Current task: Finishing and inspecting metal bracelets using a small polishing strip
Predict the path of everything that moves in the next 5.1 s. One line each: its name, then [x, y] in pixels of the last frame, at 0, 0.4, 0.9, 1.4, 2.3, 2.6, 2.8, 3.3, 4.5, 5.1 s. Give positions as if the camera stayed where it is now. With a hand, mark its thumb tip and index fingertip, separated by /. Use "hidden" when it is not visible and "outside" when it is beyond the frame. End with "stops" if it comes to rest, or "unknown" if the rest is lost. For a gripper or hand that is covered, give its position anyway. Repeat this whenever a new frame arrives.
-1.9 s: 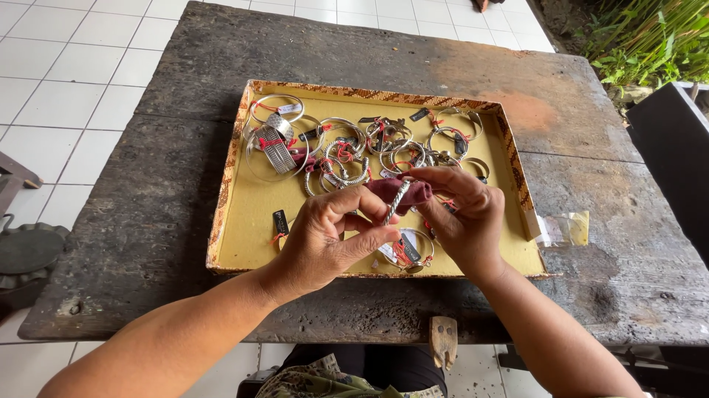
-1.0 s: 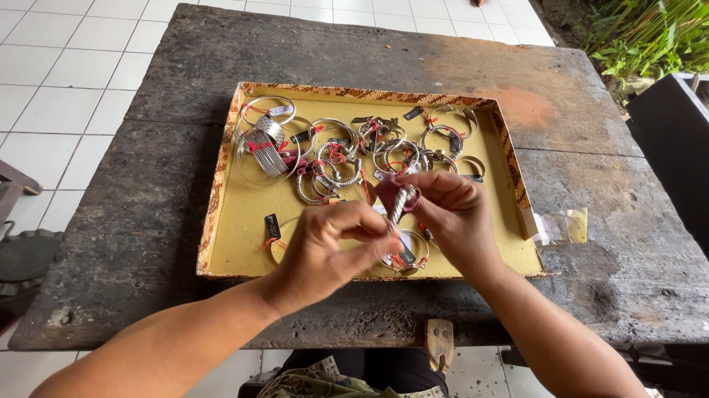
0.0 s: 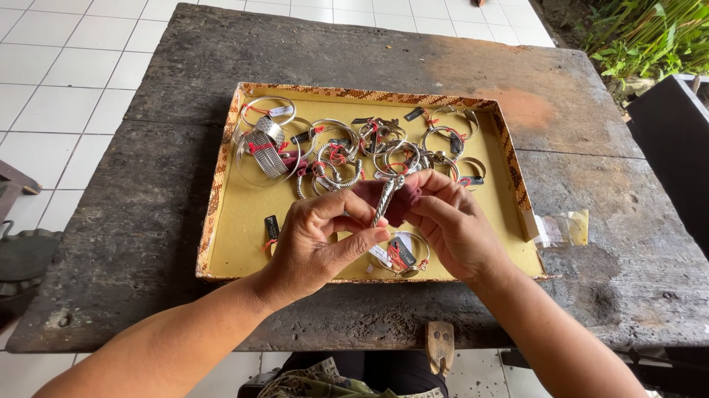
twisted silver bracelet: [387, 199] [397, 213] [409, 222] [388, 216] [385, 233] [388, 230] [388, 224] [379, 241] [360, 235] [389, 224]
maroon polishing cloth: [397, 200] [385, 198] [395, 188] [399, 192] [391, 202] [384, 197] [380, 194] [391, 205] [370, 205] [374, 208]
left hand: [387, 235]/[381, 231] [393, 250]/[385, 245] [406, 258]/[397, 254] [393, 243]/[385, 243] [391, 230]/[397, 234] [397, 221]/[395, 228] [384, 224]/[384, 240] [395, 237]/[401, 247] [390, 248]/[382, 258] [391, 236]/[386, 239]
right hand: [408, 200]/[403, 190] [406, 204]/[407, 195] [385, 200]/[386, 209] [406, 199]/[406, 198] [400, 198]/[394, 187] [372, 211]/[367, 207] [378, 212]/[378, 212] [391, 204]/[395, 204] [372, 220]/[380, 212] [387, 209]/[388, 219]

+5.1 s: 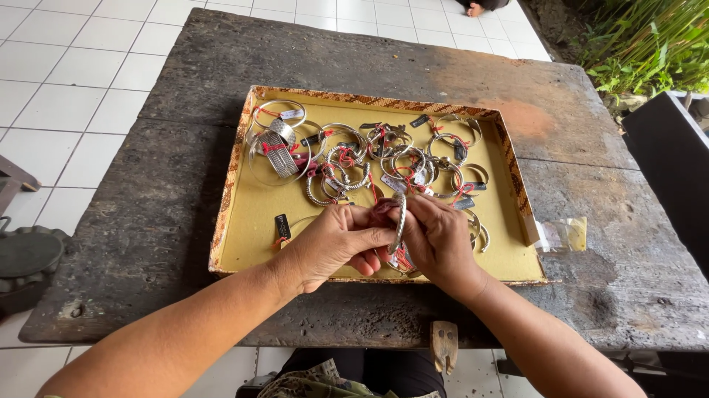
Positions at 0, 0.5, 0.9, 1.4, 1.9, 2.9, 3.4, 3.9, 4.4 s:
twisted silver bracelet: [398, 224] [402, 233] [400, 231] [393, 231] [374, 219] [372, 204] [392, 204] [386, 219] [386, 208]
maroon polishing cloth: [384, 209] [388, 213] [387, 207] [389, 208] [405, 198] [436, 188] [432, 176] [408, 205] [407, 192]
left hand: [400, 236]/[395, 240] [407, 246]/[403, 250] [399, 242]/[397, 243] [401, 238]/[401, 239] [394, 229]/[391, 234] [381, 201]/[382, 209] [374, 197]/[373, 197] [388, 215]/[386, 205] [376, 195]/[377, 192]
right hand: [397, 210]/[397, 220] [406, 212]/[401, 210] [401, 210]/[397, 209] [397, 211]/[399, 208] [403, 196]/[389, 194] [442, 177]/[426, 172] [448, 172]/[425, 156] [398, 215]/[397, 204] [410, 198]/[398, 206]

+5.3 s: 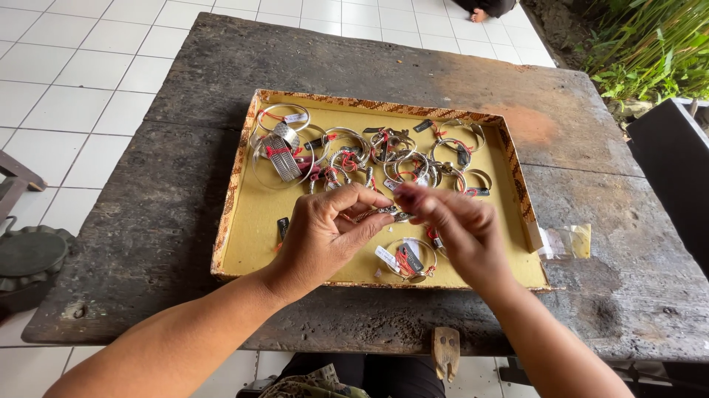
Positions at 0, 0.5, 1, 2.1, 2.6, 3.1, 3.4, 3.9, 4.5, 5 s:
twisted silver bracelet: [388, 212] [384, 220] [390, 218] [376, 219] [390, 210] [387, 228] [383, 221] [391, 213] [388, 222] [393, 213]
maroon polishing cloth: [409, 198] [403, 215] [403, 210] [396, 221] [413, 194] [402, 199] [388, 196] [406, 203] [405, 204] [405, 197]
left hand: [390, 218]/[391, 203] [387, 221]/[388, 212] [387, 212]/[385, 205] [396, 223]/[394, 214] [383, 201]/[383, 197] [386, 216]/[400, 229] [387, 217]/[394, 230] [385, 219]/[393, 234] [389, 217]/[400, 237] [392, 225]/[397, 239]
right hand: [420, 204]/[402, 188] [405, 224]/[394, 220] [400, 216]/[390, 198] [401, 224]/[397, 215] [412, 203]/[401, 217] [405, 204]/[394, 215] [407, 219]/[380, 201] [405, 210]/[391, 219] [402, 212]/[399, 209] [397, 204]/[388, 201]

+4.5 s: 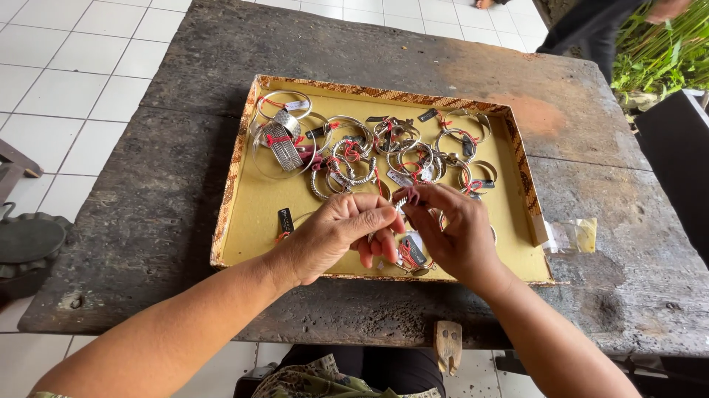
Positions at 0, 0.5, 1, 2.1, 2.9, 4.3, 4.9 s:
twisted silver bracelet: [392, 214] [398, 205] [403, 205] [394, 217] [389, 208] [405, 190] [405, 204]
maroon polishing cloth: [410, 196] [410, 189] [417, 191] [407, 208] [402, 197] [434, 181] [431, 192]
left hand: [394, 210]/[404, 230] [397, 218]/[402, 232] [398, 209]/[412, 231] [395, 206]/[392, 206] [386, 194]/[389, 190] [389, 180]/[399, 167] [400, 192]/[403, 184]
right hand: [407, 205]/[404, 201] [402, 196]/[393, 193] [409, 196]/[401, 189] [404, 208]/[396, 194] [402, 206]/[392, 165] [423, 191]/[406, 199] [416, 200]/[412, 200]

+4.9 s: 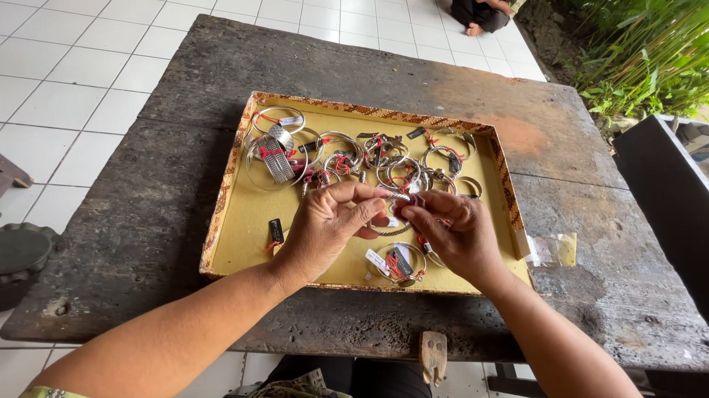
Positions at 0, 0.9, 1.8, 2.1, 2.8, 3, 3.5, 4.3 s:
twisted silver bracelet: [391, 213] [399, 222] [377, 219] [375, 244] [388, 210] [391, 210] [391, 220] [391, 224]
maroon polishing cloth: [415, 202] [424, 205] [420, 194] [405, 238] [428, 210] [432, 191] [394, 204] [417, 208]
left hand: [386, 201]/[389, 195] [391, 211]/[393, 193] [377, 197]/[385, 191] [389, 223]/[400, 218] [387, 212]/[387, 197] [386, 212]/[387, 196] [400, 223]/[399, 217] [392, 213]/[390, 212]
right hand: [402, 209]/[398, 210] [416, 204]/[413, 228] [439, 185]/[414, 172] [399, 247]/[380, 224] [427, 188]/[417, 187] [429, 192]/[423, 173] [403, 213]/[401, 204] [403, 217]/[407, 198]

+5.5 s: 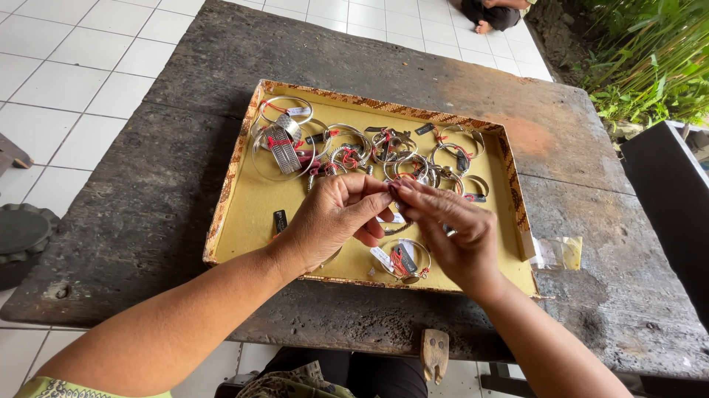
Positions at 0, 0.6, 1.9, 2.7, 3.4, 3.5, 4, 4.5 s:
twisted silver bracelet: [393, 214] [403, 216] [397, 218] [401, 220] [403, 208] [405, 205] [392, 205] [389, 198]
maroon polishing cloth: [398, 190] [414, 208] [399, 192] [416, 212] [450, 187] [461, 189] [415, 234] [397, 235]
left hand: [393, 196]/[398, 196] [396, 207]/[400, 202] [398, 207]/[402, 204] [396, 212]/[395, 207] [396, 207]/[396, 203] [392, 200]/[390, 195] [389, 186]/[389, 179] [392, 201]/[396, 182]
right hand: [406, 211]/[400, 193] [417, 204]/[416, 202] [402, 208]/[394, 198] [423, 195]/[409, 192] [456, 176]/[450, 175] [467, 180]/[463, 179] [413, 230]/[413, 230] [397, 233]/[399, 228]

